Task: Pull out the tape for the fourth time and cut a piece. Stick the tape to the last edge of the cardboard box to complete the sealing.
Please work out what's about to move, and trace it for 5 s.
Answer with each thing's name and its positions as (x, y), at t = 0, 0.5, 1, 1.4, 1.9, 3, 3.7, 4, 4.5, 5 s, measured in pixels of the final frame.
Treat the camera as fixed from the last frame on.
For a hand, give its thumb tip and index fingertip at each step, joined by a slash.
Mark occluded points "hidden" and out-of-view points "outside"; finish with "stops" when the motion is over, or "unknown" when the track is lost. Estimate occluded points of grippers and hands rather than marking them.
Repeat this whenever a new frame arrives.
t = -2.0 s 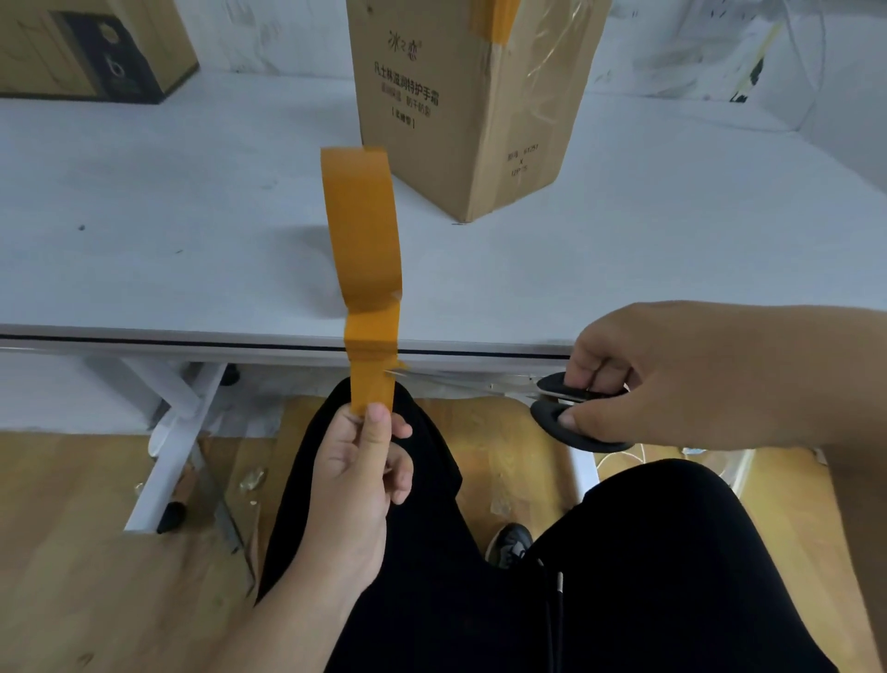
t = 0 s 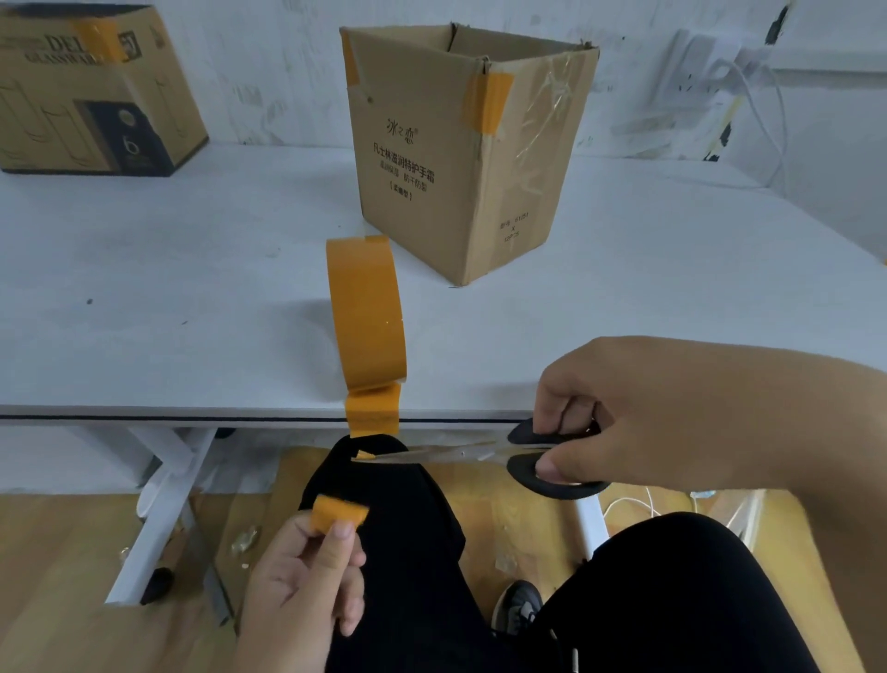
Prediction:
black-handled scissors: (502, 451) (525, 365) (560, 371) (553, 346) stops
piece of orange tape: (340, 513) (400, 493) (491, 462) (436, 412) (448, 410) (551, 153) (576, 124) (578, 124) (589, 103) outside
open brown cardboard box: (466, 153) (466, 153) (466, 153) (466, 153) (466, 153) (466, 153) (466, 153) (474, 178) (476, 174) (506, 179)
right hand: (519, 467)/(536, 439) (558, 373)/(544, 350) (596, 367)/(572, 339) (588, 345)/(573, 323) (550, 334)/(531, 322) (573, 134)/(563, 190) (589, 105)/(582, 155) (583, 113)/(578, 150) (597, 107)/(581, 126) outside

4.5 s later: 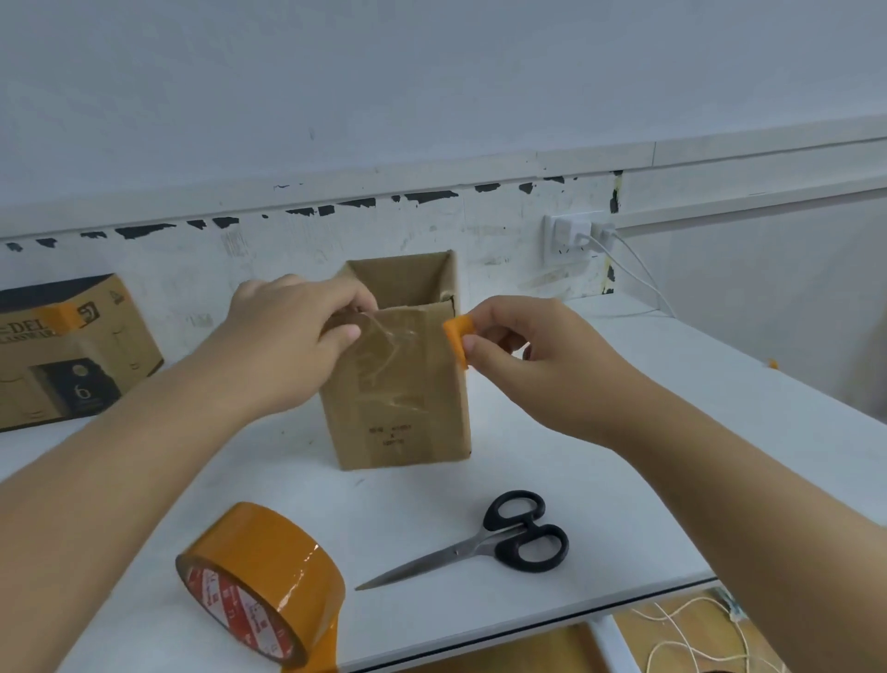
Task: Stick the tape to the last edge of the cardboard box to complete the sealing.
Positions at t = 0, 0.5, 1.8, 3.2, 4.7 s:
piece of orange tape: (456, 337) (437, 251) (417, 274) (409, 289) hidden
left hand: (358, 312)/(377, 310) (351, 353)/(389, 315) (383, 334)/(378, 328) (398, 374)/(387, 321) (393, 296)/(388, 308)
right hand: (462, 340)/(455, 354) (440, 258)/(412, 246) (391, 333)/(396, 271) (391, 373)/(396, 288) (403, 318)/(367, 314)

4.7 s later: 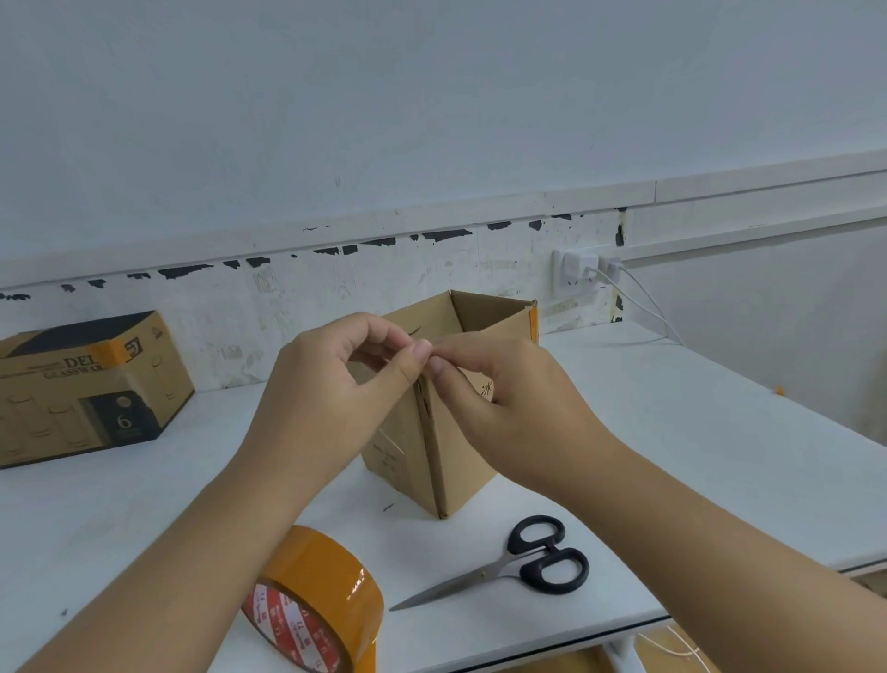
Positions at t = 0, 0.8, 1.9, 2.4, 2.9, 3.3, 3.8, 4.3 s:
piece of orange tape: hidden (430, 426) (422, 395) (432, 429) (419, 418) (420, 404) (417, 403) (412, 418)
left hand: (429, 340)/(424, 350) (422, 419)/(427, 424) (425, 392)/(433, 403) (420, 420)/(423, 441) (397, 407)/(413, 444) (426, 408)/(427, 451) (426, 415)/(427, 441) (392, 408)/(411, 456)
right hand: (435, 358)/(403, 354) (436, 415)/(439, 457) (430, 406)/(427, 437) (443, 418)/(440, 451) (433, 404)/(433, 443) (440, 394)/(440, 434) (430, 407)/(419, 441) (437, 403)/(434, 437)

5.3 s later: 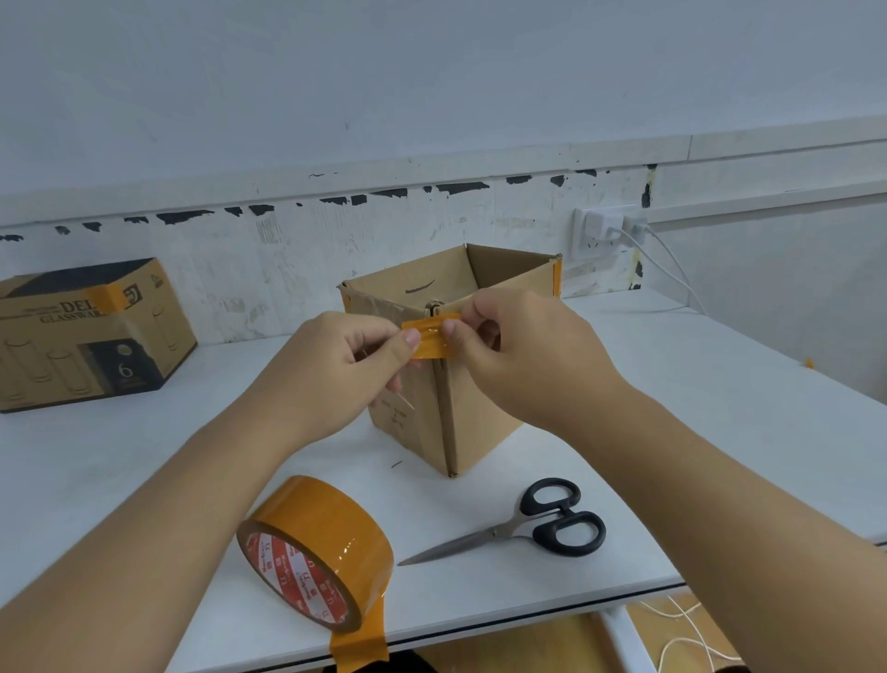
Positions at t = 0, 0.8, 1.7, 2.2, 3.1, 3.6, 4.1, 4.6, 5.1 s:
left hand: (413, 329)/(405, 379) (416, 320)/(431, 297) (422, 319)/(420, 327) (419, 315)/(415, 325) (432, 314)/(414, 302) (441, 335)/(418, 311) (435, 343)/(427, 298) (420, 345)/(428, 301) (426, 319)/(435, 308)
right hand: (448, 320)/(464, 349) (445, 316)/(458, 329) (446, 311)/(455, 328) (448, 317)/(475, 341) (441, 313)/(467, 333) (450, 326)/(465, 337) (455, 336)/(472, 342) (456, 342)/(470, 325) (449, 303)/(448, 304)

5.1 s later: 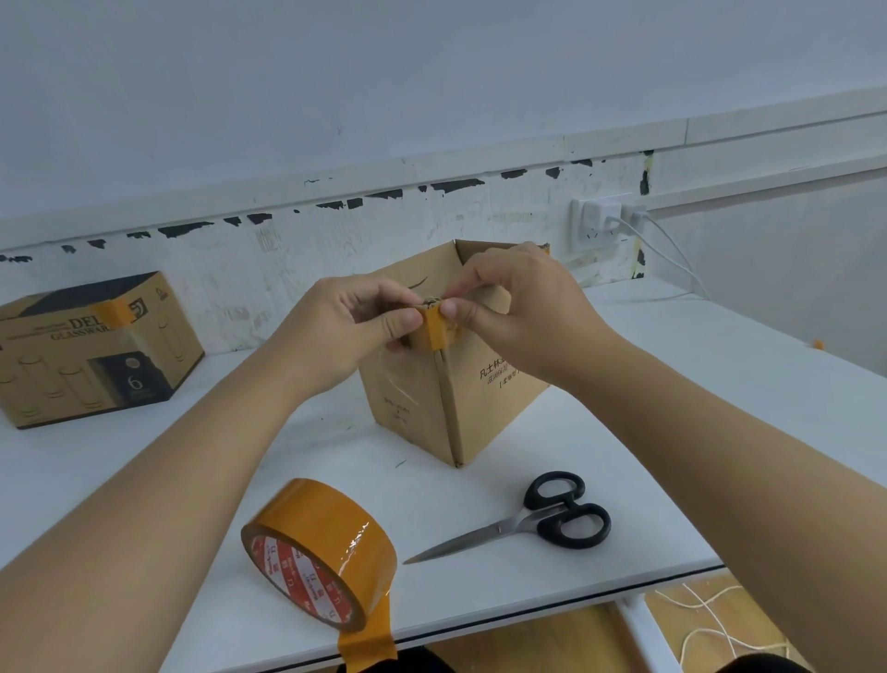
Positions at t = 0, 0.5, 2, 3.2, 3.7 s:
left hand: (419, 317)/(428, 305) (422, 304)/(436, 305) (442, 348)/(438, 309) (427, 309)/(435, 306) (426, 296)/(418, 256)
right hand: (442, 300)/(442, 301) (431, 301)/(443, 306) (433, 344)/(438, 294) (435, 298)/(440, 300) (456, 293)/(428, 274)

